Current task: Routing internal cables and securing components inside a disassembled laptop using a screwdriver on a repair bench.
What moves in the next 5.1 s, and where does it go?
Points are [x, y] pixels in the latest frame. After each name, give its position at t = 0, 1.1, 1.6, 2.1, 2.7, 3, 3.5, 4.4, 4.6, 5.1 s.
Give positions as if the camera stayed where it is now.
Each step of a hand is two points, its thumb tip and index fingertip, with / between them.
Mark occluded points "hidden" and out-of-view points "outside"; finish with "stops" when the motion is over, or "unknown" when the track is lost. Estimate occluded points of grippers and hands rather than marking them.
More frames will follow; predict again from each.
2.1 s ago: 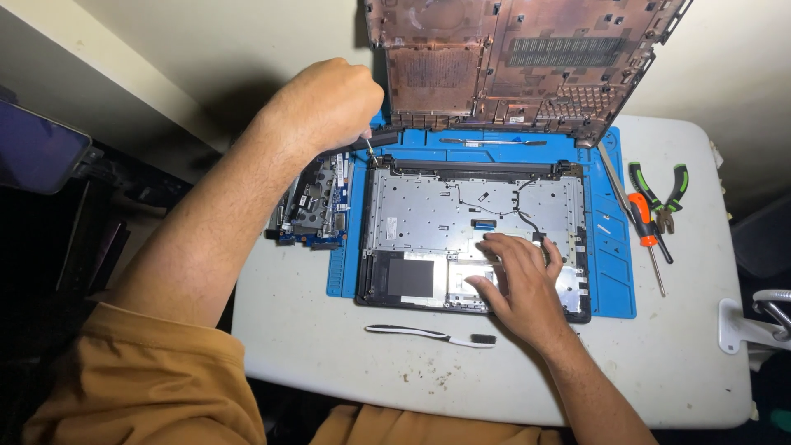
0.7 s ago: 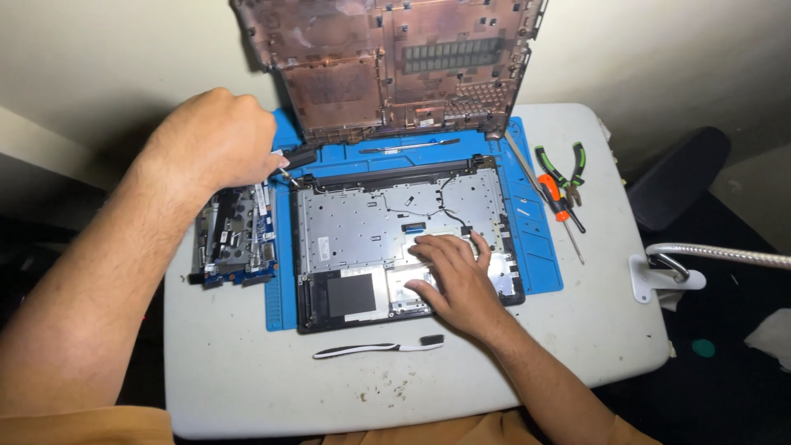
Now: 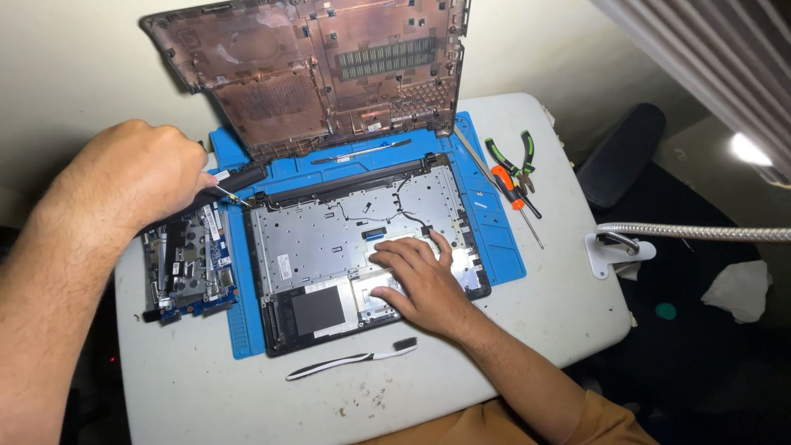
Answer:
black-handled precision screwdriver: [222, 190] [312, 281] [319, 296] [342, 311] [342, 313] [342, 307] [274, 266] [206, 307] [173, 356] [155, 429]
left hand: [212, 186]/[165, 185] [291, 298]/[285, 295] [298, 314]/[291, 313] [297, 332]/[298, 327] [300, 332]/[303, 331] [312, 328]/[314, 320] [278, 298]/[269, 306] [269, 306]/[232, 306] [250, 323]/[208, 330] [247, 362]/[210, 414]
right hand: [373, 293]/[374, 260] [498, 222]/[495, 220] [476, 229]/[473, 224] [418, 278]/[432, 256] [412, 286]/[428, 270] [405, 282]/[417, 264] [481, 199]/[478, 216] [480, 218]/[469, 232] [490, 224]/[476, 237] [499, 223]/[485, 238]

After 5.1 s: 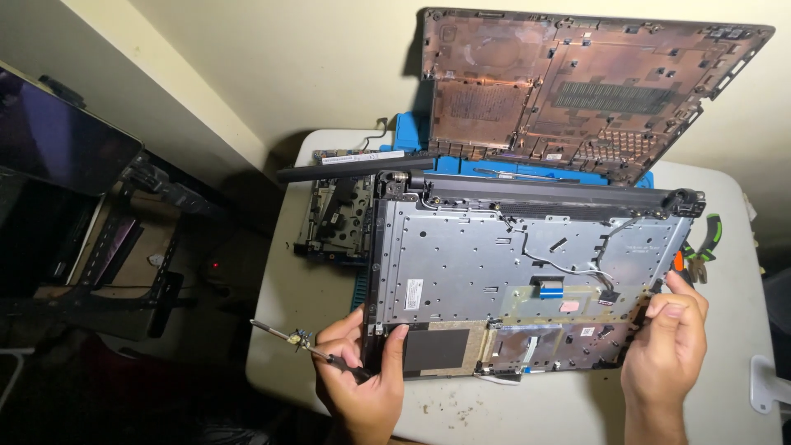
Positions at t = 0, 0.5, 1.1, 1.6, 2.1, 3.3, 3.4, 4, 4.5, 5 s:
black-handled precision screwdriver: [316, 354] [280, 303] [316, 290] [341, 281] [349, 264] [358, 269] [363, 269] [397, 270] [510, 343] [505, 339]
disassembled laptop chassis: [519, 274] [493, 281] [472, 282] [502, 303] [491, 294] [491, 279] stops
left hand: [399, 332]/[360, 363] [369, 303]/[324, 313] [361, 303]/[333, 289] [403, 305]/[369, 316] [402, 293]/[369, 297] [403, 292]/[379, 278] [402, 292]/[380, 278] [412, 293]/[393, 288] [487, 351]/[481, 347] [487, 348]/[483, 344]
right hand: [678, 305]/[648, 314] [724, 376]/[670, 384] [740, 406]/[675, 413] [664, 343]/[637, 353] [640, 315]/[620, 330] [636, 306]/[622, 317] [629, 307]/[617, 316] [598, 313]/[592, 305] [588, 325]/[607, 313] [578, 325]/[601, 310]

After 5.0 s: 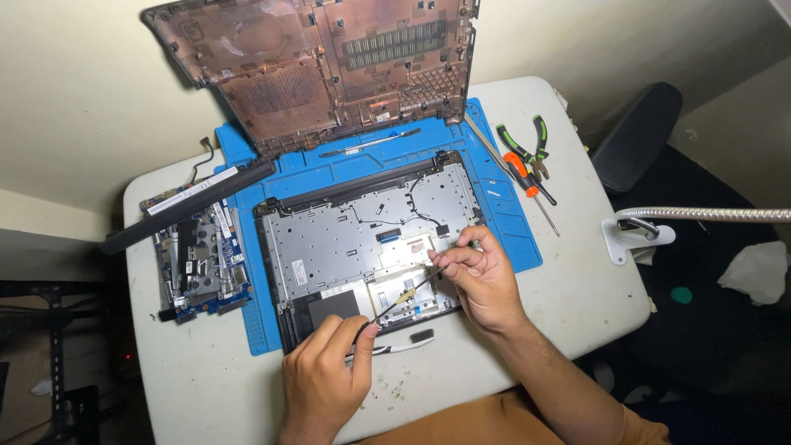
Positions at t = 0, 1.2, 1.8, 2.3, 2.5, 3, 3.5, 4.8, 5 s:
black-handled precision screwdriver: [386, 311] hidden [440, 149] [438, 147] [437, 148] [446, 142] [448, 139] [446, 146] [447, 146]
left hand: [370, 328]/[368, 326] [374, 179]/[367, 176] [426, 128]/[429, 135] [425, 127]/[427, 133] [429, 127]/[427, 132] [453, 122]/[432, 127] [457, 113]/[435, 115] [446, 99]/[450, 100] [445, 103]/[455, 97]
right hand: [445, 267]/[460, 244] [463, 182]/[479, 165] [470, 184]/[455, 163] [468, 188]/[450, 165] [469, 190]/[450, 166] [468, 190]/[448, 166] [468, 189]/[453, 165] [468, 193]/[447, 167] [467, 193]/[445, 168]

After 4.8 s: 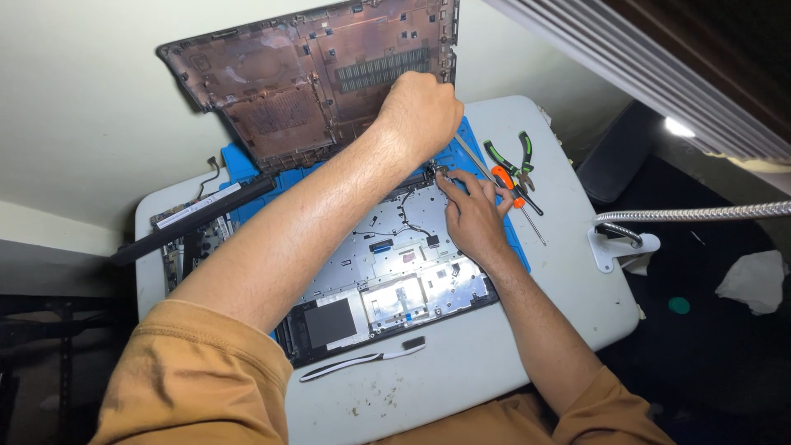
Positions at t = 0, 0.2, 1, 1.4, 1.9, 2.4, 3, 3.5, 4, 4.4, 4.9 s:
left hand: [431, 116]/[435, 118] [430, 120]/[440, 114] [448, 108]/[439, 125] [445, 121]/[431, 120] [443, 107]/[442, 127] [445, 115]/[438, 131] [445, 111]/[436, 125] [441, 125]/[432, 124] [446, 113]/[437, 123] [450, 117]/[444, 135] [439, 112]/[430, 128]

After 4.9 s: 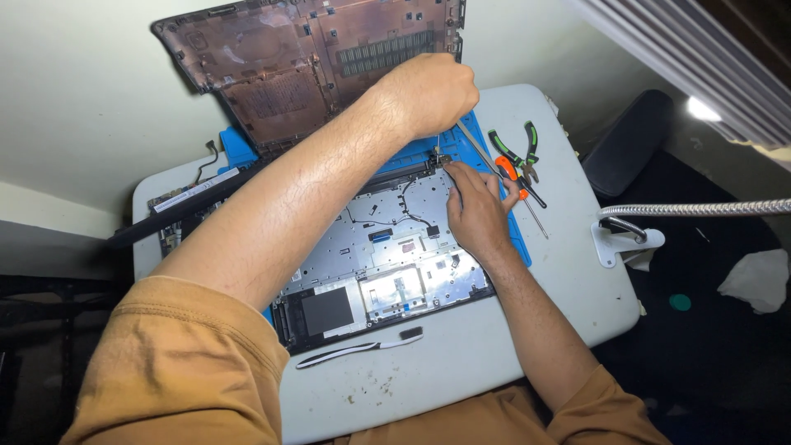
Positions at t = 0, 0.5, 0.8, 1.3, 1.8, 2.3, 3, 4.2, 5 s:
black-handled precision screwdriver: [438, 142] [440, 143] [440, 143] [443, 141] [441, 141] [440, 143] [437, 145] [347, 265] [333, 298]
left hand: [444, 98]/[434, 115] [449, 100]/[441, 112] [448, 100]/[442, 111] [451, 91]/[446, 109] [449, 93]/[444, 108] [454, 95]/[445, 111] [440, 109]/[440, 104] [327, 280]/[325, 275] [308, 320]/[303, 313]
right hand: [457, 192]/[444, 168] [458, 193]/[443, 170] [459, 193]/[443, 168] [460, 193]/[444, 169] [460, 193]/[444, 168] [459, 193]/[443, 169] [458, 194]/[442, 169] [489, 206]/[490, 208] [408, 253]/[420, 238]

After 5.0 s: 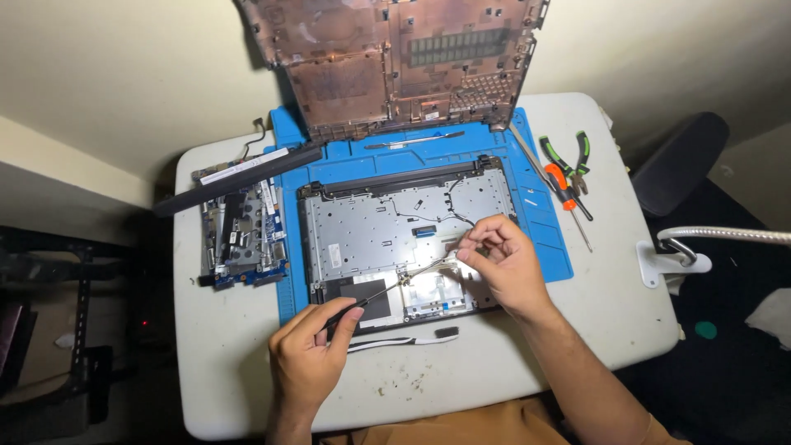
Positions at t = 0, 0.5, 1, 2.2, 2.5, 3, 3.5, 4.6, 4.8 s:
black-handled precision screwdriver: [383, 292] [379, 301] [381, 300] [380, 300] [379, 293] [382, 292] [260, 213] [278, 185] [278, 183]
left hand: [358, 312]/[353, 304] [348, 319]/[347, 313] [349, 318]/[348, 316] [353, 316]/[352, 316] [354, 313]/[351, 303] [354, 312]/[354, 305] [241, 219]/[236, 213] [251, 171]/[257, 180] [252, 169]/[257, 179]
right hand: [458, 253]/[473, 240] [440, 271]/[456, 252] [440, 273]/[461, 250] [439, 271]/[453, 243] [437, 265]/[452, 239] [430, 272]/[450, 241] [452, 247]/[445, 265] [446, 264]/[436, 257] [446, 263]/[434, 257]

